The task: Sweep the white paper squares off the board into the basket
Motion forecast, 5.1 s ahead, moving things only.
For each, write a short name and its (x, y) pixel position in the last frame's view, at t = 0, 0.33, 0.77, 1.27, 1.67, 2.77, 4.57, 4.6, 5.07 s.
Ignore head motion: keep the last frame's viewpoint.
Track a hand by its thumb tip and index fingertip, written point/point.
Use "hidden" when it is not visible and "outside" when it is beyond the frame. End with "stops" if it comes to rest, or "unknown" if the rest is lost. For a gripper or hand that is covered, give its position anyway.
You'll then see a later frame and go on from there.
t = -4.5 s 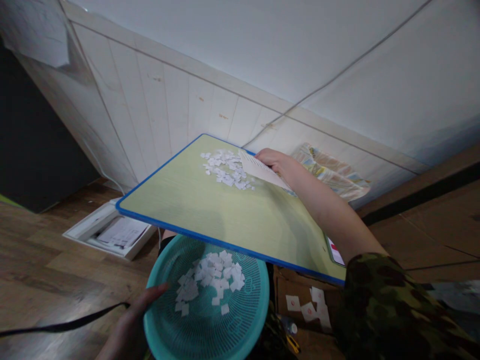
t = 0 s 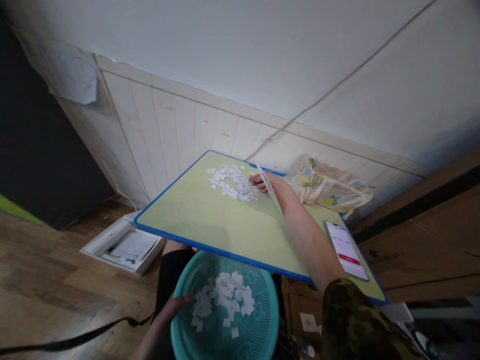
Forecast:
white slotted plastic scraper: hidden (262, 187) (268, 181) (269, 185) (269, 188) (259, 196) (271, 185) (271, 185) (280, 184)
left hand: (193, 292)/(197, 284) (199, 294)/(203, 288) (201, 297)/(203, 288) (203, 296)/(202, 289) (202, 296)/(202, 289) (197, 294)/(199, 286) stops

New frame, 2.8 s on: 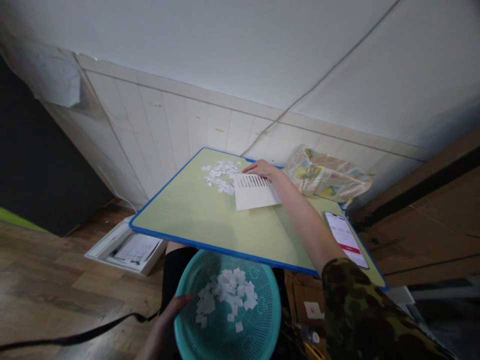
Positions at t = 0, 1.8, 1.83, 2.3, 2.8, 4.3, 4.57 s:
white slotted plastic scraper: (255, 191) (267, 179) (266, 179) (276, 178) hidden (246, 180) (246, 183)
round teal plastic basket: (228, 307) (229, 310) (229, 310) (229, 309) (228, 307) (215, 303) (215, 304)
left hand: (196, 293)/(199, 285) (197, 294)/(201, 286) (197, 294)/(201, 286) (197, 293)/(202, 287) (195, 292)/(201, 286) (180, 293)/(187, 284) (180, 292)/(185, 282)
right hand: (247, 178)/(244, 174) (256, 166)/(258, 171) (257, 167)/(259, 171) (263, 168)/(264, 170) unknown

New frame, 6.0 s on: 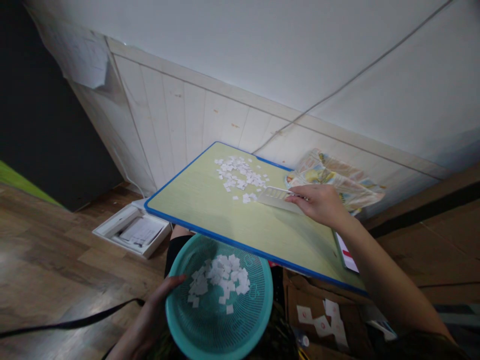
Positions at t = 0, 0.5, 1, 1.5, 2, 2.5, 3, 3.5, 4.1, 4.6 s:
white slotted plastic scraper: (277, 199) (278, 198) (275, 208) (271, 230) (269, 256) (263, 204) (262, 203) (260, 215) (263, 230) (271, 246)
small clump of white paper squares: hidden hidden (249, 211) (246, 229) (243, 254) hidden hidden hidden hidden hidden
small clump of white paper squares: hidden hidden hidden hidden hidden (243, 204) (243, 204) (238, 214) (235, 225) (237, 238)
right hand: (291, 198)/(289, 194) (293, 198)/(291, 194) (291, 208)/(289, 205) (290, 240)/(285, 234) (292, 267)/(284, 260) (279, 211)/(277, 207) (276, 210)/(275, 205) (276, 223)/(274, 216) (283, 240)/(280, 232) (293, 255)/(287, 247)

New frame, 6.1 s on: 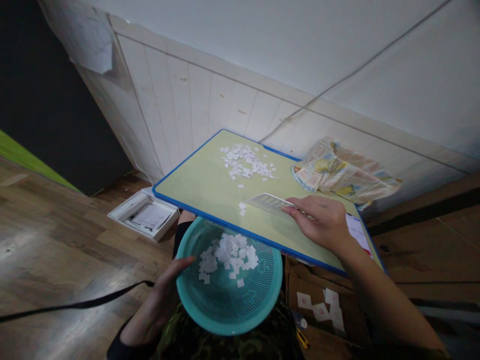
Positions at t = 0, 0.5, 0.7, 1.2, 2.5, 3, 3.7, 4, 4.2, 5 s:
white slotted plastic scraper: (270, 204) (267, 214) (270, 210) (263, 231) (269, 227) (254, 175) (240, 170) (240, 175) (246, 172) (242, 178)
small clump of white paper squares: (242, 208) (239, 217) (242, 213) hidden hidden hidden hidden hidden hidden hidden
left hand: (196, 258)/(204, 254) (196, 259)/(203, 256) (197, 259)/(206, 254) (197, 258)/(205, 254) (195, 259)/(205, 252) (195, 257)/(202, 247) stops
right hand: (288, 211)/(286, 206) (288, 222)/(284, 215) (289, 218)/(287, 211) (287, 237)/(282, 229) (292, 235)/(285, 227) (264, 176)/(264, 173) (249, 169)/(251, 168) (248, 170)/(251, 169) (252, 169)/(255, 168) (250, 175)/(252, 172)

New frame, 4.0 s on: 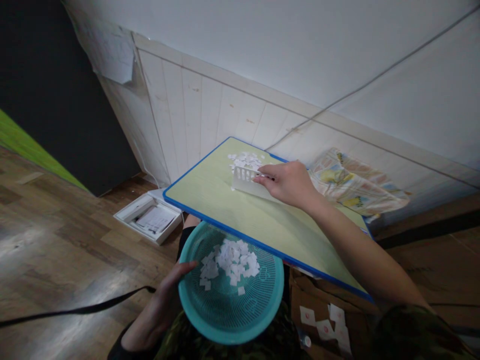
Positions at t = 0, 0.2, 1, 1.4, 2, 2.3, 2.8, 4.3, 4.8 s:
white slotted plastic scraper: (250, 182) (255, 180) (252, 186) (255, 185) (254, 189) (260, 187) (267, 188) (268, 189) (250, 193)
right hand: (258, 178)/(261, 177) (262, 177)/(264, 176) (261, 183)/(261, 180) (262, 181)/(264, 179) (262, 185)/(263, 184) (267, 182)/(269, 180) (274, 183)/(275, 180) (275, 183)/(275, 180) (260, 199)/(259, 195)

